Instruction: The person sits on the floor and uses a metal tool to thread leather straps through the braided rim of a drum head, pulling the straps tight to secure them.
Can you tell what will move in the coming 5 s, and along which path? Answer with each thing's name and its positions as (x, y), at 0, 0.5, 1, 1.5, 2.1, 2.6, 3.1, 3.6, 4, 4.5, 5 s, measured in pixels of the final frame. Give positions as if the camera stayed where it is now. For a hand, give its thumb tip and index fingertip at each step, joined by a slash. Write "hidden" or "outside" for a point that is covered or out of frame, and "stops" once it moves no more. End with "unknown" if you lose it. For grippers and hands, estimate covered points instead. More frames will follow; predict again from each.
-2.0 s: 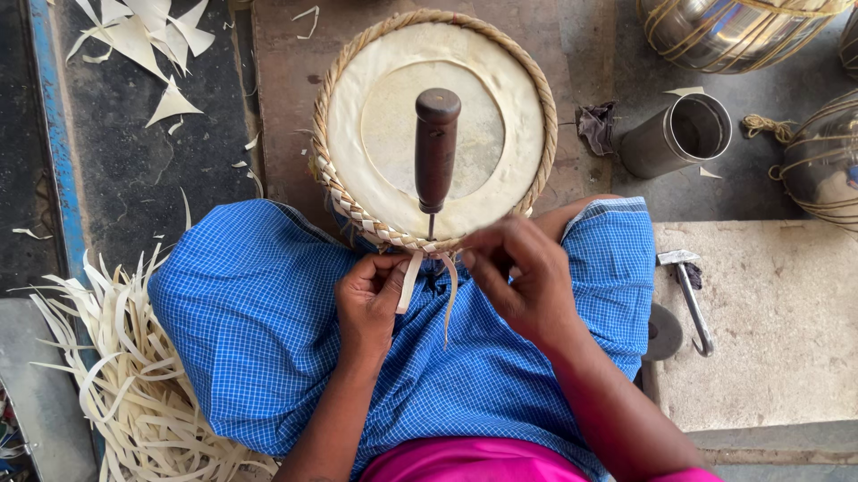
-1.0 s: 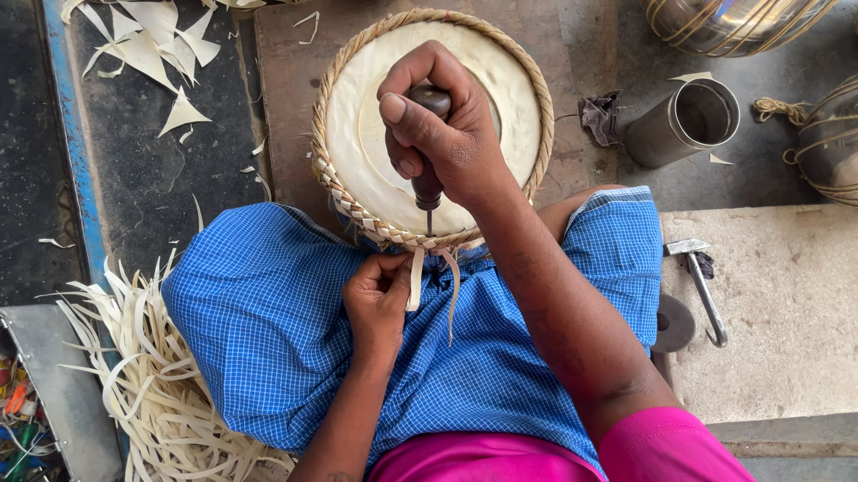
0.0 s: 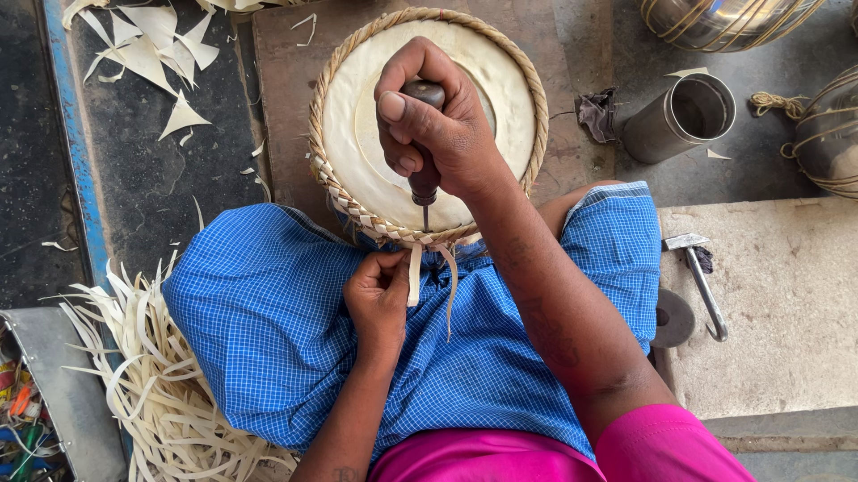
wooden-handled metal awl: (424, 161) (423, 161) (419, 161) (420, 160) (419, 157) (423, 153) (428, 137) outside (454, 376) (457, 344) (457, 344)
drum with braided rim: (429, 127) (429, 127) (429, 127) (429, 127) (429, 127) (429, 127) (427, 119) (400, 133) (395, 132) (410, 135) (403, 138)
pale leather strap: (414, 276) (419, 275) (420, 273) (422, 271) (421, 271) (422, 266) (415, 269) (414, 266) (414, 263) (423, 266) (481, 246)
left hand: (412, 258)/(414, 257) (430, 262)/(422, 259) (423, 260)/(417, 254) (428, 260)/(423, 254) (428, 260)/(427, 252) (426, 249)/(418, 246) (418, 247)/(443, 229) (428, 257)/(436, 243) (412, 248)/(413, 226) (427, 252)/(420, 236) (425, 261)/(420, 241)
right hand: (394, 102)/(394, 102) (392, 104)/(393, 104) (376, 96)/(387, 97) (374, 95)/(382, 94) (371, 93)/(380, 92) (383, 96)/(395, 103) (384, 132)/(413, 78) outside (456, 376)/(440, 360) (442, 234)/(447, 228) (434, 241)/(442, 226)

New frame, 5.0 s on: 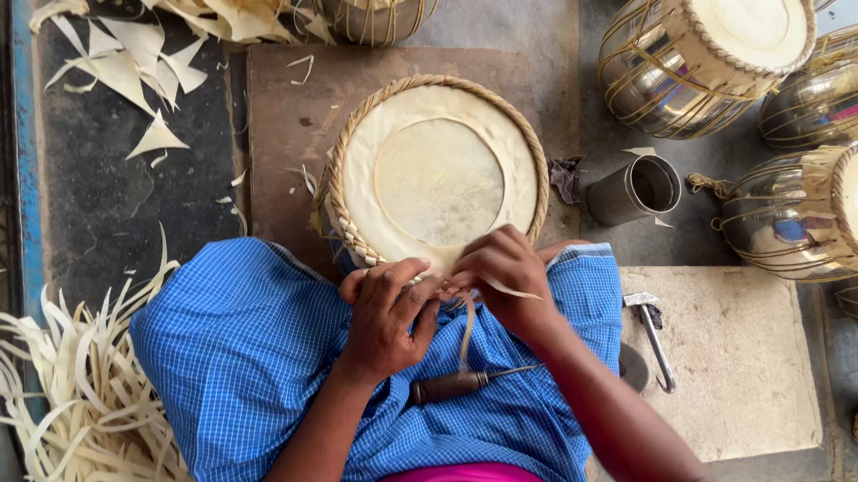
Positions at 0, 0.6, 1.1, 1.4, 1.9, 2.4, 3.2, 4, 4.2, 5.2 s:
wooden-handled metal awl: (459, 384) (459, 384) (423, 398) (470, 399) (738, 179) (679, 188) (520, 210) hidden hidden (462, 248)
drum with braided rim: (438, 181) (436, 171) (433, 189) (446, 186) (432, 186) (442, 190) (428, 187) (430, 183) (430, 185) (455, 207)
pale leather strap: (507, 288) (483, 304) (476, 242) stops
left hand: (440, 299)/(440, 279) (438, 290)/(430, 290) (432, 294)/(428, 277) (433, 288)/(429, 274) (451, 267)/(436, 252) (451, 262)/(441, 260) (444, 266)/(434, 251) (419, 259)/(416, 231) (417, 260)/(412, 234) (424, 255)/(423, 230)
right hand: (455, 281)/(462, 266) (434, 275)/(448, 263) (463, 406)/(451, 379) (483, 423)/(462, 385) (721, 174)/(771, 162) (645, 164)/(665, 153) (537, 144)/(520, 143) (394, 180)/(404, 196) (430, 216)/(446, 243) (467, 203)/(463, 196)

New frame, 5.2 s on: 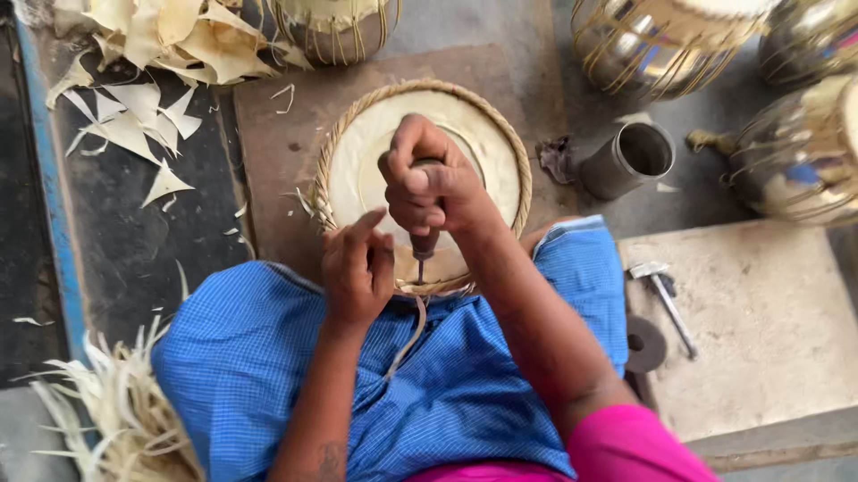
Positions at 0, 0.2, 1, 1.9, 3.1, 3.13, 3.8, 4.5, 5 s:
wooden-handled metal awl: (425, 221) (411, 220) (415, 208) (412, 192) stops
pale leather strap: (412, 335) (412, 335) (428, 311) (408, 295) (419, 302) stops
left hand: (387, 231)/(381, 207) (387, 229)/(387, 208) (418, 298)/(425, 301) (421, 309)/(418, 309) (428, 309)/(428, 304) (428, 309)/(427, 305) (438, 314)/(438, 316) (439, 310)/(437, 313) (432, 310)/(428, 316)
right hand: (397, 172)/(396, 167) (387, 159)/(371, 154) (368, 133)/(357, 137) (436, 315)/(419, 333) (451, 293)/(443, 278) (453, 290)/(444, 277) (466, 294)/(458, 272) (451, 311)/(453, 305) (579, 207)/(578, 229)

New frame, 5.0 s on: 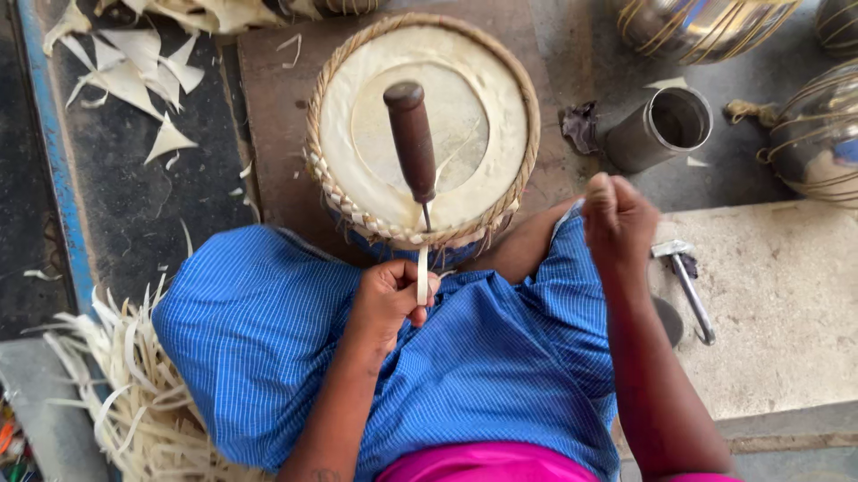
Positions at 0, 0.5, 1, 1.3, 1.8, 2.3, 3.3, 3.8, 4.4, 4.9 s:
left hand: (434, 283)/(430, 289) (432, 280)/(430, 284) (435, 285)/(434, 288) (430, 280)/(429, 286) (428, 278)/(430, 280) (418, 269)/(417, 275) (427, 271)/(424, 277) (431, 273)/(426, 275) (425, 265)/(417, 270) (431, 273)/(424, 276)
right hand: (596, 178)/(594, 202) (465, 274)/(467, 253) (588, 179)/(582, 190) (600, 169)/(605, 151) (413, 136)/(427, 75) (396, 71)/(382, 81) (382, 64)/(365, 71) (382, 63)/(364, 70) stops

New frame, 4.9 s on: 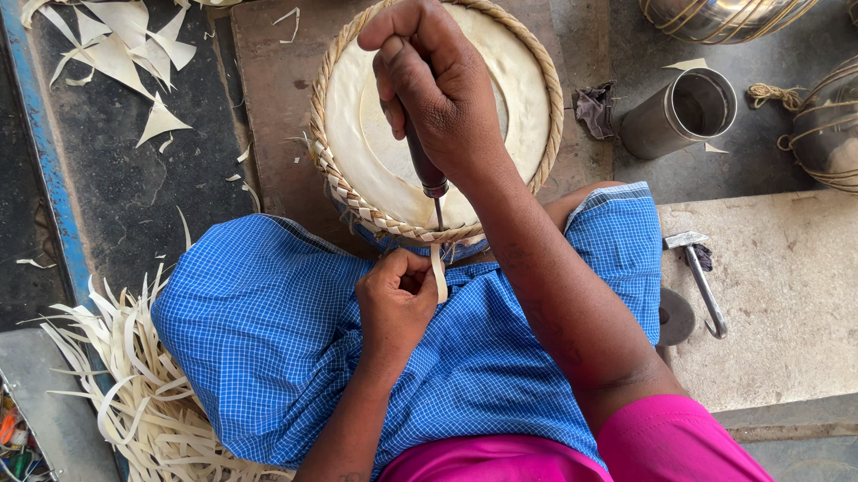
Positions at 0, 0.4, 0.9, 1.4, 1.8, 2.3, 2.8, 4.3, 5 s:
wooden-handled metal awl: (425, 150) (425, 150) (425, 150) (426, 150) (425, 150) (430, 148) (422, 155) outside (440, 360)
pale leather strap: (438, 273) (439, 274) (440, 274) (440, 271) (438, 269) (435, 269) (442, 270) (398, 248) (418, 262)
left hand: (439, 269)/(432, 272) (436, 271)/(430, 274) (437, 271)/(429, 275) (441, 263)/(433, 266) (447, 254)/(440, 257) (444, 256)/(442, 252) (442, 255)/(439, 254) (433, 255)/(454, 244) (432, 240)/(430, 215)
right hand: (394, 42)/(371, 44) (395, 42)/(371, 41) (395, 43)/(371, 41) (395, 41)/(370, 38) (395, 41)/(372, 43) (402, 41)/(384, 52) (386, 47)/(368, 45) (540, 119)/(515, 9) (473, 230)/(468, 209)

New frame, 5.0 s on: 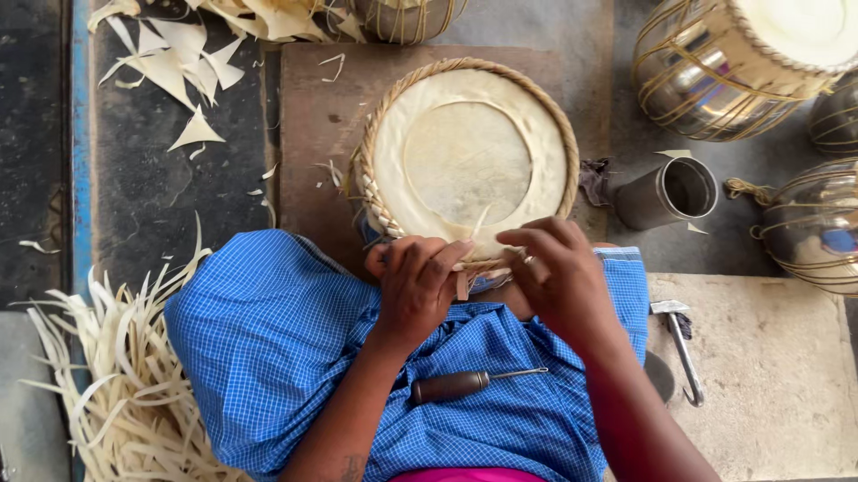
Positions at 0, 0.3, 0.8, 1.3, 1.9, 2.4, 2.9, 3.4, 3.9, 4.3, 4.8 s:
wooden-handled metal awl: (460, 384) (460, 384) hidden hidden (449, 396) (540, 349) (639, 216) (612, 176) (653, 264) (704, 314) (693, 302)
drum with braided rim: (468, 166) (470, 159) (481, 159) (481, 175) (469, 168) (471, 173) (451, 170) stops
pale leather strap: (463, 283) (470, 277) (549, 279) (530, 271) (523, 230) stops
left hand: (460, 268)/(468, 243) (461, 271)/(465, 245) (465, 275)/(461, 254) (473, 281)/(456, 277) (482, 263)/(465, 241) (486, 301)/(470, 262) (484, 295)/(474, 292) (484, 292)/(474, 294) (477, 292)/(467, 300) (472, 295)/(469, 304) (481, 299)/(470, 305)
right hand: (504, 261)/(501, 241) (481, 264)/(489, 254) (487, 282)/(489, 249) (487, 248)/(495, 243) (468, 415)/(461, 388) (525, 379)/(514, 311) (704, 194)/(694, 149) (695, 133)/(630, 111) (655, 254)/(602, 244) (707, 312)/(631, 289) (690, 311)/(629, 287)

